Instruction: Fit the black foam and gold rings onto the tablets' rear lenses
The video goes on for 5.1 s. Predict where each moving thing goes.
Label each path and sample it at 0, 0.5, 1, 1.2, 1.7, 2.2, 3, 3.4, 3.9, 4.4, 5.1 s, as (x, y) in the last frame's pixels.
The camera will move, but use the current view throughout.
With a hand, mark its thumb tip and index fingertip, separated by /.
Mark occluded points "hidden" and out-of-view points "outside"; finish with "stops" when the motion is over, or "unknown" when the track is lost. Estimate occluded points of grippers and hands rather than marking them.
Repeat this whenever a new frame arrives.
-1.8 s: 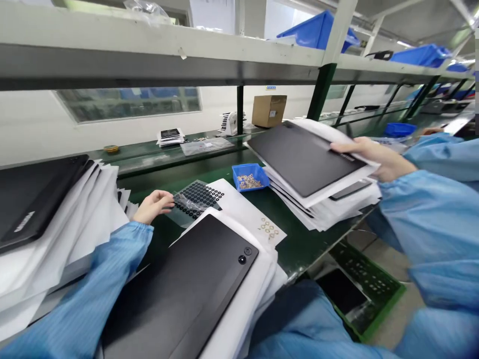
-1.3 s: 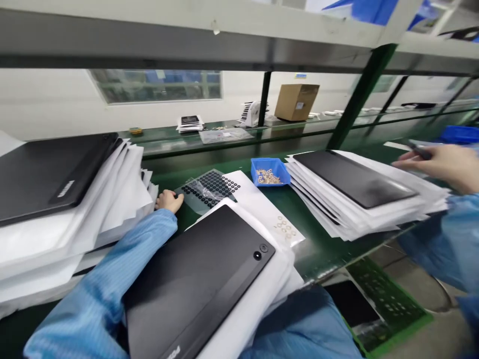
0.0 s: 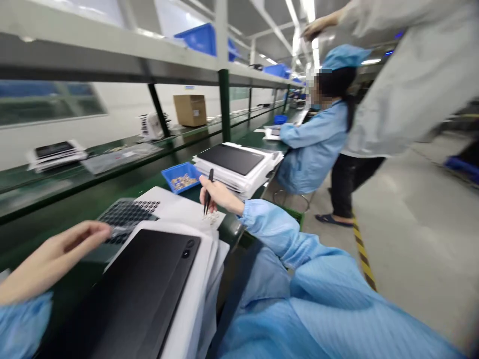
black tweezers: (208, 191) (223, 192) (215, 191) (216, 191) (216, 192) (205, 214) stops
left hand: (107, 235)/(111, 237) (163, 254)/(171, 235) (164, 267)/(174, 242) (164, 267)/(175, 242) (169, 260)/(176, 240) (179, 268)/(189, 249) (177, 266)/(191, 240) (178, 270)/(193, 242) (180, 265)/(193, 244) (180, 268)/(192, 249) (181, 268)/(191, 251)
right hand: (198, 178)/(203, 204) (206, 200)/(214, 201) (203, 195)/(211, 197) (205, 196)/(211, 199) (201, 194)/(210, 201) (191, 214)/(201, 225) (193, 214)/(202, 227) (193, 214)/(203, 226) (195, 213)/(203, 226) (196, 213)/(203, 223) (196, 214)/(203, 226)

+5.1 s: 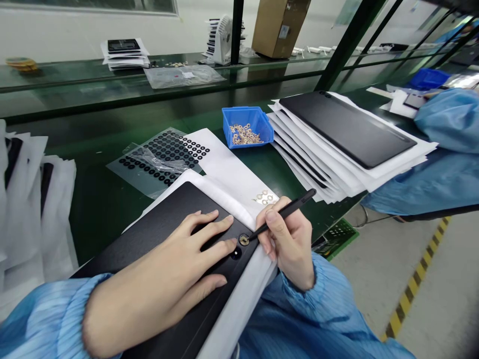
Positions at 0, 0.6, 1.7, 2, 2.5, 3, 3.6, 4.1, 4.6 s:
black tweezers: (281, 214) (279, 211) (278, 212) (277, 212) (280, 212) (296, 224) (301, 225) (304, 228) (327, 175)
left hand: (222, 270)/(239, 249) (220, 268)/(239, 251) (218, 268)/(240, 250) (220, 268)/(240, 250) (222, 268)/(245, 242) (225, 267)/(245, 243) (234, 266)/(252, 245) (235, 271)/(242, 235) (238, 272)/(246, 237)
right hand: (270, 207)/(269, 225) (267, 205)/(267, 224) (265, 205)/(268, 223) (264, 204)/(267, 221) (262, 206)/(264, 223) (282, 216)/(276, 225) (282, 220)/(277, 229) (277, 222)/(276, 231) (289, 170)/(285, 184)

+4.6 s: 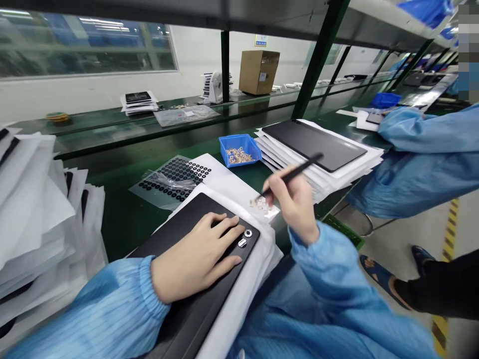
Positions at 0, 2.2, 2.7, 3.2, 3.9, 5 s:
black tweezers: (290, 176) (149, 155) (141, 159) (145, 170) (146, 176) (175, 163)
right hand: (266, 175)/(267, 185) (151, 164)/(156, 164) (154, 172)/(147, 170) (151, 178)/(152, 182) (155, 182)/(156, 186) (179, 184)/(181, 187)

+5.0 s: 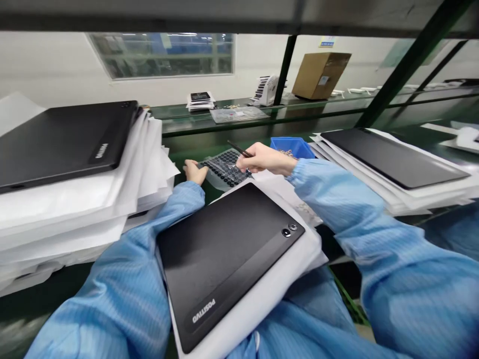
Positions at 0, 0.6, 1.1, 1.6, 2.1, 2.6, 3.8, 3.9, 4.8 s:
black tweezers: (241, 151) (302, 204) (302, 205) (296, 207) (307, 198) (328, 202) (324, 188) (332, 175) (290, 134)
left hand: (207, 165)/(203, 163) (268, 245)/(283, 232) (273, 241)/(283, 234) (273, 239)/(283, 232) (278, 240)/(297, 224) (278, 240)/(296, 228) (279, 238)/(293, 227) (279, 239)/(292, 227) (276, 243)/(289, 228)
right hand: (239, 169)/(241, 171) (297, 223)/(300, 227) (297, 224)/(300, 225) (298, 226)/(300, 229) (296, 210)/(303, 220) (307, 197)/(311, 215) (299, 186)/(314, 195) (301, 172)/(315, 181) (280, 141)/(282, 144)

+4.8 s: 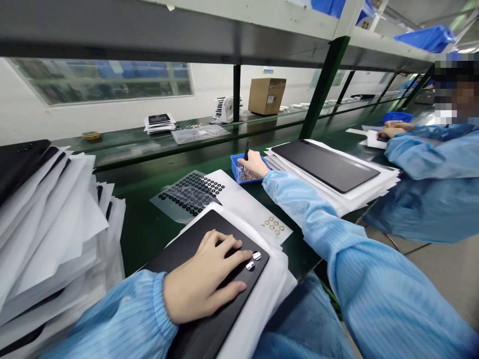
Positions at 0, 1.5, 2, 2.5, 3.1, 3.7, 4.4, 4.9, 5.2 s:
black tablet with white foam sheet: (206, 289) (172, 234) (337, 144) (328, 164) stops
black tweezers: (246, 153) (275, 259) (415, 115) (361, 124) (219, 166) (293, 204) (295, 206) (301, 219) (301, 221)
left hand: (240, 282)/(253, 258) (131, 158)/(125, 162) (200, 195)/(192, 197) (158, 202)/(150, 200) (159, 201)/(149, 200) (230, 298)/(241, 247) (244, 320)/(252, 259) (262, 290)/(266, 252) (264, 289)/(277, 254)
right hand: (238, 160)/(241, 162) (243, 258)/(245, 256) (367, 130)/(377, 145) (333, 136)/(343, 143) (208, 175)/(218, 189) (277, 199)/(283, 206) (283, 200)/(285, 210) (291, 212)/(290, 226) (291, 215)/(293, 229)

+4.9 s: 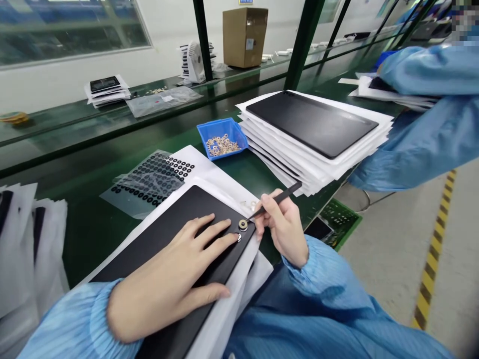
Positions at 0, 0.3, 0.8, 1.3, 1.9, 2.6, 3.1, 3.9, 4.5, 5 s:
black tweezers: (275, 200) (275, 201) (274, 201) (275, 200) (299, 218) (295, 220) (253, 131) (162, 168) (119, 185) (119, 178)
gold ring: (243, 225) (243, 226) (243, 224) (243, 224) (243, 226) (243, 222) (230, 158) hidden hidden hidden
clear plastic film: (144, 182) (144, 182) (144, 182) (144, 182) (144, 182) (144, 182) (144, 182) (144, 182) (138, 195) (137, 194)
left hand: (228, 291)/(237, 241) (232, 286)/(249, 243) (234, 288)/(251, 241) (226, 278)/(249, 241) (235, 267)/(245, 227) (245, 268)/(242, 227) (231, 252)/(228, 215) (102, 195)/(92, 195) (112, 189)/(107, 189) (112, 185)/(109, 185)
right hand: (262, 195)/(264, 207) (263, 196)/(267, 210) (264, 197)/(266, 211) (263, 200)/(267, 211) (272, 218)/(273, 214) (264, 217)/(268, 218) (233, 132)/(238, 137) (121, 176)/(118, 179) (116, 197)/(123, 196) (111, 189)/(121, 187)

